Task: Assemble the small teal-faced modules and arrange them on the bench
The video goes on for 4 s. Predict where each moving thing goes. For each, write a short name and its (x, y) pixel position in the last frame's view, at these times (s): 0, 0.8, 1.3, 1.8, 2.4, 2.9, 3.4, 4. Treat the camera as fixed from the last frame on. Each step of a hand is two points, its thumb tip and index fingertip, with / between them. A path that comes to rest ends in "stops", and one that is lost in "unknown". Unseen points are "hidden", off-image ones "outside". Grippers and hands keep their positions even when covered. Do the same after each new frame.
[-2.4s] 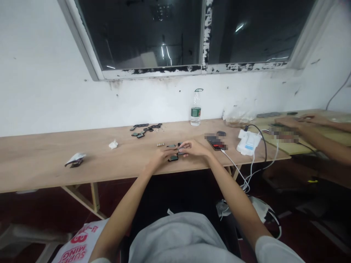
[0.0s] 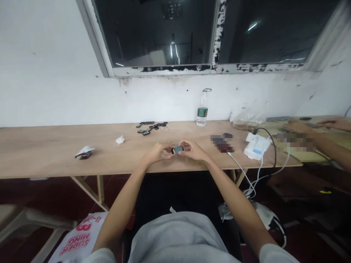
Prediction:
small black module with teal face: (178, 150) (180, 146) (184, 149) (188, 148) (193, 147) stops
left hand: (174, 155)/(177, 149) (175, 151)/(178, 147) (162, 141)/(163, 142) (160, 145)/(160, 142) (169, 143)/(169, 137) (170, 143)/(169, 143) (169, 147)/(168, 147) (176, 151)/(177, 143)
right hand: (178, 154)/(179, 148) (179, 149)/(182, 145) (178, 157)/(180, 153) (185, 151)/(184, 150) (193, 149)/(191, 146) (194, 150)/(191, 148) (195, 151)/(191, 149) (190, 147)/(185, 142)

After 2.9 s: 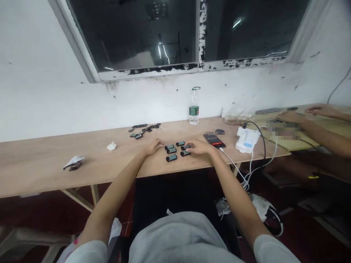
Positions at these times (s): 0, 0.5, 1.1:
left hand: (163, 145)/(163, 145) (162, 149)/(162, 149) (169, 153)/(170, 144)
right hand: (187, 150)/(184, 148) (188, 151)/(184, 149) (183, 148)/(178, 142)

